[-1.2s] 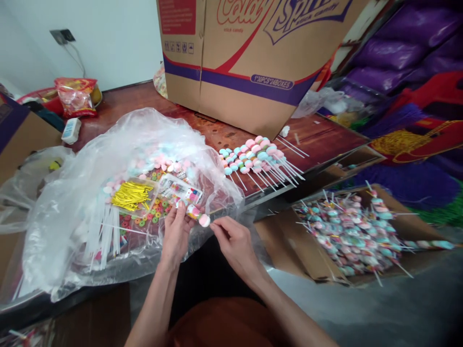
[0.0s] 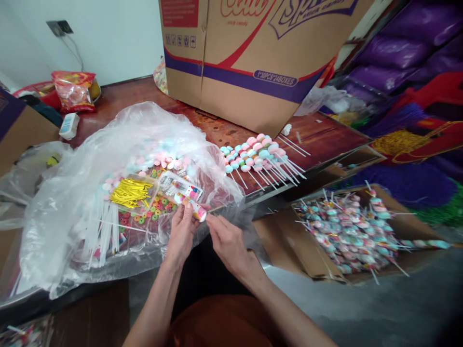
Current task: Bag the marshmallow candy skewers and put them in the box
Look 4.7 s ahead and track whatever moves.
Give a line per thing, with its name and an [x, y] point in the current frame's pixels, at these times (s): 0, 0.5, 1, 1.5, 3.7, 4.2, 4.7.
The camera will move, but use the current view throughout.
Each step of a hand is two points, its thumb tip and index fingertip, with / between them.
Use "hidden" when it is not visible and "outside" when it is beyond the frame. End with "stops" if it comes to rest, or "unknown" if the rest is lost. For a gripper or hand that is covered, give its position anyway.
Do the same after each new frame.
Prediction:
marshmallow skewer with pale pink bottom piece: [190, 205] [188, 206] [172, 205] [95, 232] [219, 191] [217, 190] [231, 192]
clear printed candy wrapper: [185, 201] [184, 203] [169, 203] [95, 232] [218, 193] [217, 192] [231, 195]
left hand: [190, 203]/[199, 205] [194, 207]/[197, 206] [187, 215]/[196, 208] [106, 236]/[111, 236] unknown
right hand: [212, 222]/[200, 221] [209, 229]/[211, 243] [188, 223]/[189, 230] [138, 232]/[143, 246] [213, 215]/[222, 213] [226, 215]/[214, 214] [231, 214]/[227, 215]

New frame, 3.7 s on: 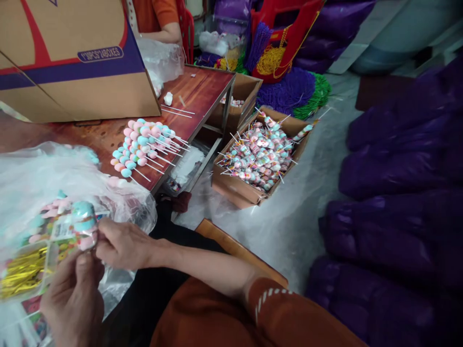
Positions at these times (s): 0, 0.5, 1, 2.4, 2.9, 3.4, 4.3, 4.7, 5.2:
marshmallow skewer with pale pink bottom piece: [85, 224] [87, 222] [105, 214] hidden hidden hidden hidden hidden hidden
clear printed candy wrapper: [85, 227] [87, 224] [105, 216] hidden hidden hidden hidden hidden hidden
clear printed candy wrapper: hidden hidden hidden [82, 225] [82, 225] [82, 225] [69, 245] [75, 258] [90, 248]
right hand: [96, 248]/[99, 242] [104, 242]/[97, 246] [116, 234]/[118, 235] [171, 201]/[174, 199] [178, 199]/[180, 196] unknown

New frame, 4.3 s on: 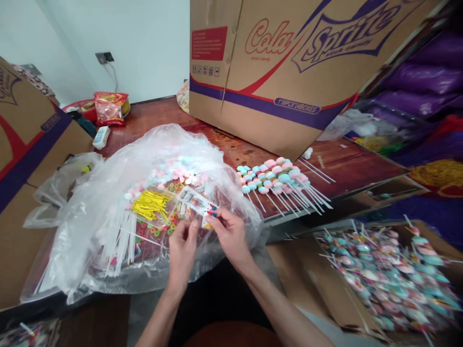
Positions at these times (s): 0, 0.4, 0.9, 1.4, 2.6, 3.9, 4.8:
clear printed candy wrapper: [195, 211] [197, 225] [208, 227] [207, 218] [207, 213] [197, 211] [204, 210]
left hand: [199, 221]/[199, 230] [203, 226]/[198, 230] [206, 223]/[203, 229] [204, 211]/[196, 217] [204, 206]/[200, 210] [194, 206]/[189, 210] [198, 205]/[196, 209]
right hand: [207, 215]/[208, 222] [213, 226]/[219, 241] [229, 225]/[236, 242] [251, 200]/[247, 211] [306, 181]/[305, 182] [279, 230]/[270, 232] [297, 183]/[296, 187]

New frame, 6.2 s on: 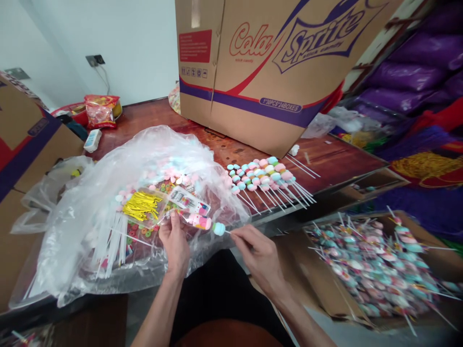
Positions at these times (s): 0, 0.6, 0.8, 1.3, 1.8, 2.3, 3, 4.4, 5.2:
marshmallow skewer with mint blue bottom piece: [205, 224] [193, 221] [192, 225] [189, 222] [192, 222] [191, 225] [187, 223] [193, 214] [192, 219]
left hand: [176, 210]/[180, 211] [191, 215]/[195, 216] [181, 210]/[187, 214] [184, 212]/[189, 215] [189, 215]/[193, 216] [184, 212]/[191, 219] [186, 217]/[194, 220] [193, 224]/[193, 224] [197, 232]/[199, 238]
right hand: [236, 234]/[231, 242] [216, 236]/[208, 242] [217, 239]/[210, 245] [211, 238]/[200, 237] [211, 239]/[199, 233] [213, 239]/[202, 237] [202, 241]/[192, 234] [206, 238]/[199, 232] [208, 240]/[200, 232]

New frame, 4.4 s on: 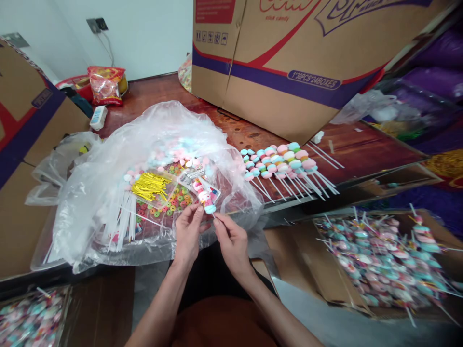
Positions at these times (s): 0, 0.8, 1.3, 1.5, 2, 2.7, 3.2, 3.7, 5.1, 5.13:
clear printed candy wrapper: [202, 194] [201, 200] [203, 197] [198, 200] [196, 202] [194, 200] [202, 195] [200, 193] [193, 194] [193, 194]
marshmallow skewer with mint blue bottom piece: [204, 197] [203, 202] [205, 200] [200, 203] [199, 205] [196, 203] [203, 196] [202, 195] [193, 194] [193, 194]
left hand: [204, 207]/[203, 207] [208, 215]/[209, 221] [200, 203]/[202, 205] [200, 199]/[202, 199] [199, 200]/[201, 200] [204, 203]/[206, 205] [209, 211]/[213, 208] [200, 212]/[203, 206] [201, 197]/[207, 203] [201, 197]/[206, 204]
right hand: [216, 221]/[209, 215] [219, 223]/[210, 216] [219, 223]/[209, 216] [216, 223]/[209, 214] [214, 228]/[204, 217] [217, 230]/[212, 232] [214, 223]/[211, 233] [214, 225]/[207, 223] [209, 223]/[201, 220] [209, 223]/[200, 220]

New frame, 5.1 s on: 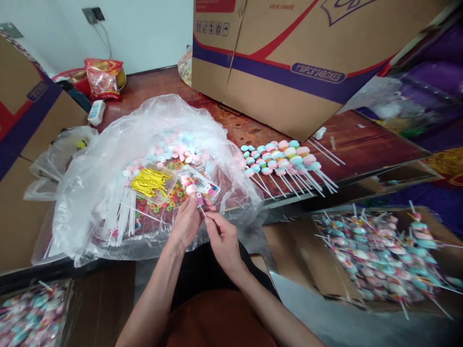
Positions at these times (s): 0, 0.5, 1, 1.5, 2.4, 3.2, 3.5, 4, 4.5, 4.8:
clear printed candy wrapper: [192, 190] [197, 188] [198, 188] [196, 189] [188, 191] [173, 193] [170, 194] [155, 197] [105, 211] [104, 206]
marshmallow skewer with mint blue bottom piece: [192, 190] [198, 188] [199, 189] [197, 190] [186, 188] [172, 190] [170, 191] [154, 196] [105, 211] [104, 206]
left hand: [200, 192]/[206, 199] [201, 205]/[199, 202] [194, 205]/[199, 202] [195, 207]/[195, 205] [195, 202]/[197, 202] [187, 203]/[192, 200] [184, 206]/[189, 203] [158, 215]/[169, 217] [104, 225]/[119, 219] [114, 218]/[117, 231]
right hand: [208, 218]/[200, 216] [211, 220]/[204, 213] [210, 220]/[204, 214] [211, 219]/[204, 217] [207, 217]/[201, 218] [196, 222]/[198, 234] [188, 222]/[187, 232] [169, 224]/[170, 236] [153, 195]/[151, 196] [158, 191]/[152, 188]

